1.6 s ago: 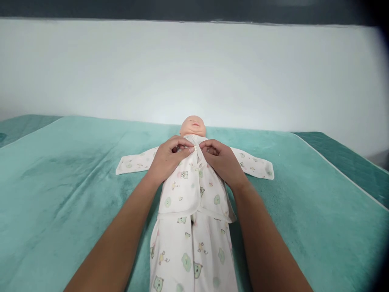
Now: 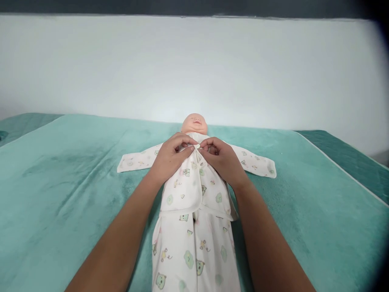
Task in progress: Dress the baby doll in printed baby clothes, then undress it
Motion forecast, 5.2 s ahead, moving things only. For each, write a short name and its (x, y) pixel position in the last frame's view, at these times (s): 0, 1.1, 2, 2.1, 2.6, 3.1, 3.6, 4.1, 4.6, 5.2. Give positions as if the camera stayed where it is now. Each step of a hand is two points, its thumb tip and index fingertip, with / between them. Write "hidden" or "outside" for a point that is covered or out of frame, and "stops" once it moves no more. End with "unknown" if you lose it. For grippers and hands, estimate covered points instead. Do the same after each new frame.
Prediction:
left hand: (192, 147)/(198, 145) (190, 153)/(195, 154) (198, 166)/(195, 165) (198, 167)/(197, 165) (201, 168)/(197, 165) (198, 164)/(190, 163) (198, 163)/(190, 157) (199, 164)/(191, 159) (196, 166)/(189, 158) (197, 170)/(188, 163)
right hand: (200, 151)/(201, 149) (202, 161)/(216, 172) (204, 161)/(202, 162) (204, 160)/(201, 162) (203, 160)/(200, 163) (200, 170)/(201, 168) (204, 160)/(200, 160) (203, 160)/(201, 163) (200, 168)/(200, 164) (199, 168)/(199, 164)

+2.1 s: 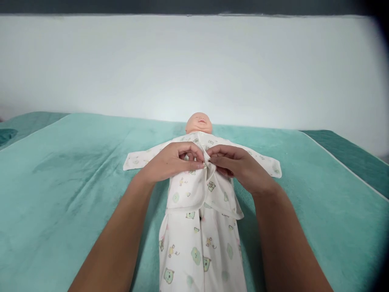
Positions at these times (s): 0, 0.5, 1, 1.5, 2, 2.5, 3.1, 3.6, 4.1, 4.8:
left hand: (205, 165)/(203, 163) (207, 166)/(203, 163) (204, 162)/(196, 161) (204, 161)/(196, 155) (205, 162)/(198, 157) (203, 165)/(196, 157) (204, 168)/(195, 161) (205, 166)/(202, 158) (205, 167)/(208, 160) (205, 165)/(207, 165)
right hand: (211, 158)/(207, 160) (209, 158)/(206, 161) (207, 168)/(207, 166) (211, 158)/(206, 159) (210, 158)/(207, 162) (206, 166)/(206, 162) (206, 166)/(205, 163) (207, 168)/(208, 163) (208, 171)/(206, 163) (205, 173)/(209, 165)

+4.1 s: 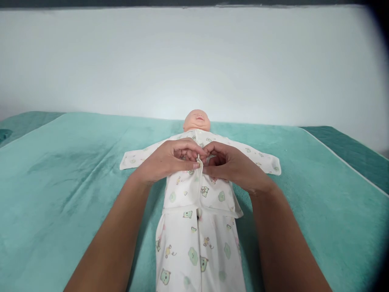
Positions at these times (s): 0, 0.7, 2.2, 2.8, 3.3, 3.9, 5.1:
left hand: (202, 165)/(205, 158) (202, 163)/(204, 163) (193, 166)/(197, 159) (196, 165)/(196, 158) (193, 156)/(193, 150) (192, 142)/(201, 133) (175, 144)/(180, 137)
right hand: (205, 170)/(203, 161) (202, 172)/(206, 163) (199, 168)/(202, 163) (201, 167)/(202, 162) (215, 144)/(215, 149) (202, 147)/(199, 133) (215, 143)/(209, 136)

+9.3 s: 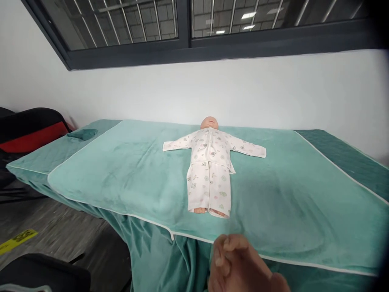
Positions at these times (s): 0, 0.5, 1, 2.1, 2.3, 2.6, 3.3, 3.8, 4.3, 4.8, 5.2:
white baby garment with teal cartoon print: hidden hidden (144, 229) (279, 174) (289, 178) stops

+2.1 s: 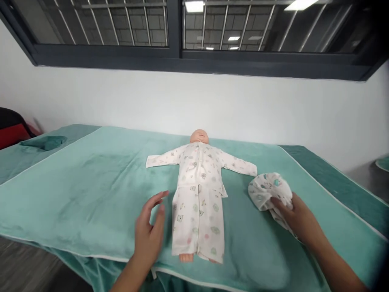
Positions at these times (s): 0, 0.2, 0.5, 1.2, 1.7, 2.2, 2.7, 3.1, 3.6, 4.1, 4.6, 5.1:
white baby garment with teal cartoon print: (271, 195) (280, 199) stops
left hand: (163, 206)/(163, 194) (174, 179)/(175, 173) (183, 166)/(180, 165) (185, 141)/(186, 140) (197, 139)/(203, 137) (197, 139)/(204, 137) (199, 139)/(203, 139) (200, 140)/(201, 140) (197, 141)/(200, 140) (199, 145)/(204, 145) stops

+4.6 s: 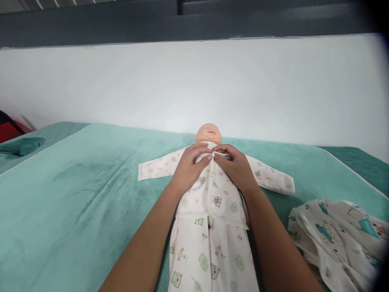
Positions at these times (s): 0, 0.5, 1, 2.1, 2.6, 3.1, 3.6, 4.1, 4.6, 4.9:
white baby jacket with green animal print: (211, 179) (212, 180) (211, 180) (211, 182) (210, 183) (247, 189) (173, 174) (165, 166) (176, 179) (178, 180)
left hand: (212, 156)/(216, 152) (215, 160)/(216, 154) (214, 172)/(218, 175) (214, 178)/(211, 176) (207, 164)/(199, 168) (196, 160)/(190, 159) (161, 162)/(160, 163) (189, 154)/(198, 148) (174, 154)/(178, 149) (174, 155)/(178, 150)
right hand: (217, 154)/(214, 150) (220, 152)/(216, 151) (216, 171)/(221, 177) (217, 168)/(213, 170) (224, 151)/(222, 164) (236, 155)/(236, 156) (230, 151)/(226, 149) (219, 149)/(214, 144) (229, 148)/(224, 151) (204, 148)/(201, 143)

